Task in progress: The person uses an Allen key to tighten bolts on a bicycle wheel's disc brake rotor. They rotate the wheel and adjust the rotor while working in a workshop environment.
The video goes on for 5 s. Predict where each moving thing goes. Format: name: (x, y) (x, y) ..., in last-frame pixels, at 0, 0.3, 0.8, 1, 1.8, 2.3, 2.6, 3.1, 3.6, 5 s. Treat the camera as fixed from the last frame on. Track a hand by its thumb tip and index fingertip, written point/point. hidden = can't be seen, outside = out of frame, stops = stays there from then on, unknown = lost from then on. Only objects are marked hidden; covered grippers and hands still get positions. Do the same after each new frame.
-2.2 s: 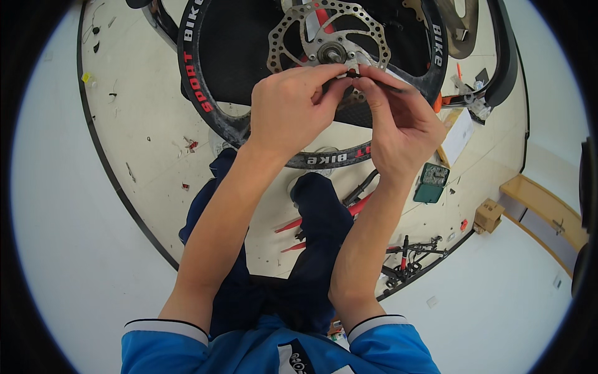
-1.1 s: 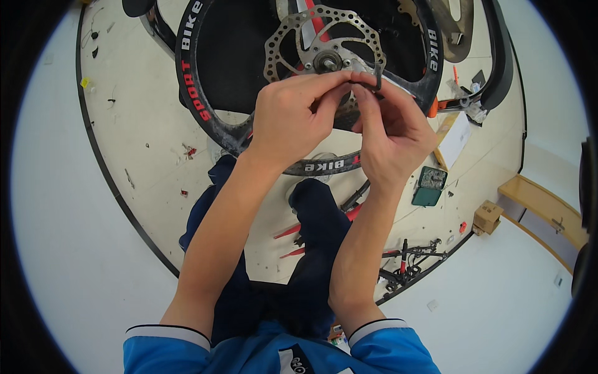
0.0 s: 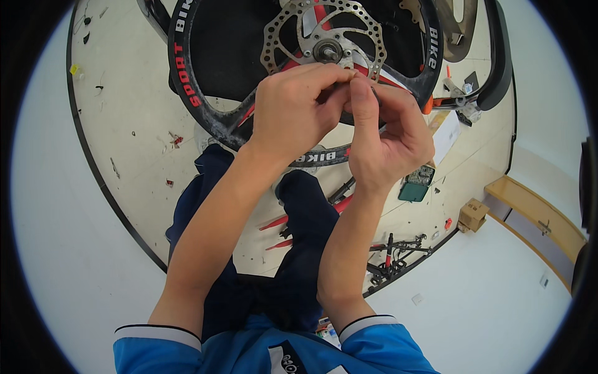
black Allen key: (373, 90) (375, 93) (368, 69) (357, 64) (382, 66) (382, 66) (375, 64) (377, 89) (369, 90) (373, 85)
left hand: (349, 87)/(347, 78) (349, 86)/(348, 75) (352, 95)/(352, 69) (340, 79)/(342, 66) (337, 75)/(335, 66) (335, 71)/(332, 63) (342, 74)/(348, 54) (337, 76)/(347, 56) (339, 76)/(347, 57) (343, 70)/(348, 51)
right hand: (349, 87)/(363, 84) (348, 84)/(359, 83) (369, 78)/(369, 72) (353, 69)/(357, 63) (400, 72)/(400, 63) (399, 74)/(399, 65) (373, 72)/(383, 58) (344, 71)/(365, 73) (351, 78)/(365, 67) (358, 73)/(366, 60)

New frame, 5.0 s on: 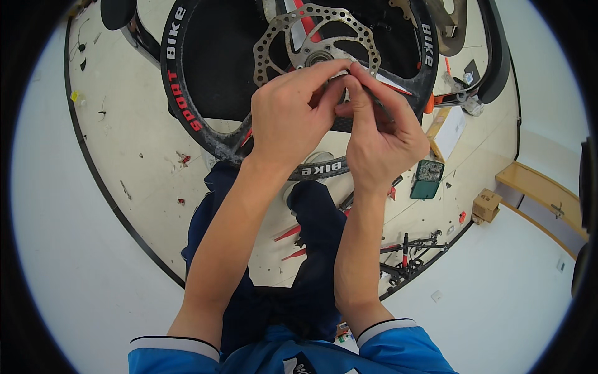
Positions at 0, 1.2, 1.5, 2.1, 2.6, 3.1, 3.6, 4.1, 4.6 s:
black Allen key: (370, 93) (377, 81) (381, 85) (372, 76) (364, 72) (357, 69) (354, 70) (357, 66) (348, 70)
left hand: (339, 81)/(342, 60) (344, 75)/(347, 60) (346, 77)/(347, 58) (288, 69)/(290, 51) (314, 94)/(320, 81) (285, 88)/(289, 77) (277, 75)/(249, 52) (319, 99)/(266, 47) (319, 92)/(283, 85)
right hand: (353, 83)/(360, 69) (383, 81)/(379, 69) (395, 88)/(384, 70) (379, 76)/(378, 66) (423, 81)/(400, 77) (361, 73)/(359, 84) (358, 80)/(361, 79) (367, 72)/(369, 73) (353, 73)/(358, 73)

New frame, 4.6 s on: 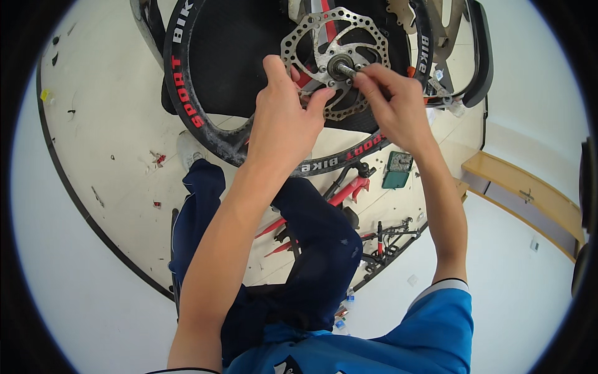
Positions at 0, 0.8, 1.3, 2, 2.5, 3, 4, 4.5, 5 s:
black Allen key: (357, 73) (369, 72) (368, 72) (368, 69) (363, 73) (362, 74) (360, 75) (354, 81) (355, 86)
left hand: (329, 91)/(293, 81) (331, 92)/(296, 78) (330, 93)/(296, 80) (329, 93)/(296, 80) (329, 90)/(293, 79) (328, 89)/(293, 79) (330, 89)/(295, 73) (337, 97)/(294, 75) (339, 101)/(297, 77)
right hand: (363, 76)/(365, 76) (374, 86)/(378, 80) (373, 85)/(377, 81) (377, 78)/(381, 76) (366, 76)/(373, 79) (398, 64)/(395, 71) (361, 89)/(368, 83) (358, 92)/(359, 84) (357, 93)/(362, 90)

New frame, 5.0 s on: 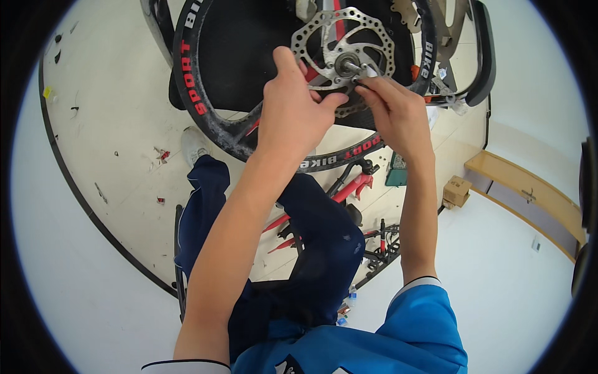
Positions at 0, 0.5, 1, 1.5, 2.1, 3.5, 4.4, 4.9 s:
black bicycle wheel with disc brake rotor: (339, 65) (339, 63) (342, 65) (343, 58) (321, 62) (324, 70) stops
black Allen key: (357, 82) (361, 81) (364, 83) (369, 96) hidden (333, 95) stops
left hand: (341, 97)/(300, 73) (340, 95)/(301, 70) (340, 98)/(302, 73) (339, 93)/(300, 71) (279, 44)/(283, 52) (322, 86)/(286, 43) (322, 91)/(288, 47) (319, 89)/(289, 56)
right hand: (359, 89)/(364, 86) (361, 89)/(364, 85) (371, 88)/(377, 96) (372, 98)/(364, 115) (343, 88)/(332, 102) (337, 106)/(332, 108) (339, 101)/(341, 105) (332, 100)/(332, 109)

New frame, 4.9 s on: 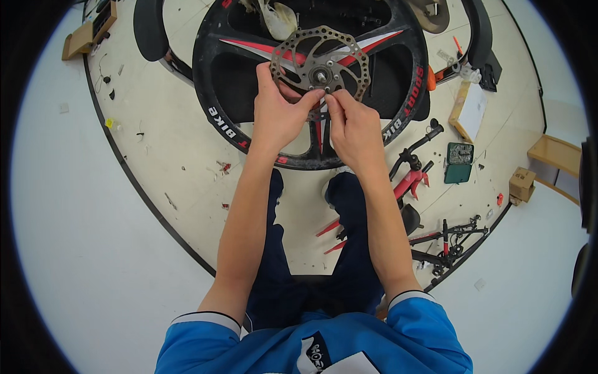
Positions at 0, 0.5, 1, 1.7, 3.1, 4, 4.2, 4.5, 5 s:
black Allen key: (328, 92) (326, 93) (314, 94) (308, 95) (303, 97) (375, 84) (374, 85) (370, 86) (371, 98)
left hand: (320, 92)/(288, 72) (320, 92)/(285, 73) (305, 95)/(285, 74) (305, 85)/(285, 73) (295, 68)/(291, 74) stops
right hand: (328, 99)/(333, 106) (327, 98)/(326, 106) (319, 101)/(317, 101) (311, 100)/(314, 105) (313, 94)/(309, 105) (379, 86)/(367, 93) (377, 86)/(366, 92) (372, 86)/(365, 94) (367, 82)/(368, 89)

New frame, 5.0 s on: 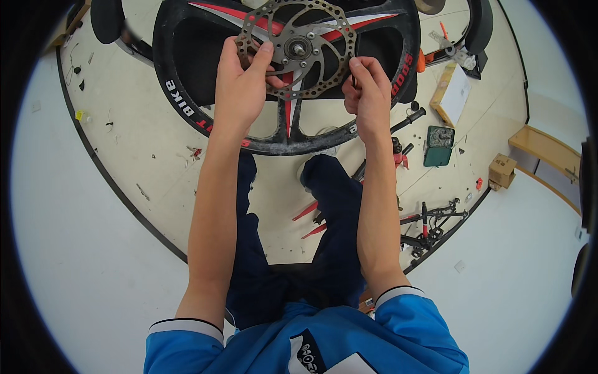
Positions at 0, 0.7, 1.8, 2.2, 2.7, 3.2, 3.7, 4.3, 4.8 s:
black Allen key: (354, 77) (349, 65) (325, 55) (324, 56) (321, 57) (325, 55) (324, 58) stops
right hand: (351, 59)/(351, 66) (355, 62)/(348, 72) (329, 62)/(330, 65) (330, 63)/(330, 66) (325, 66)/(327, 67) (329, 62)/(327, 67) (328, 64)/(328, 64) (330, 62)/(335, 60) (328, 67)/(333, 71)

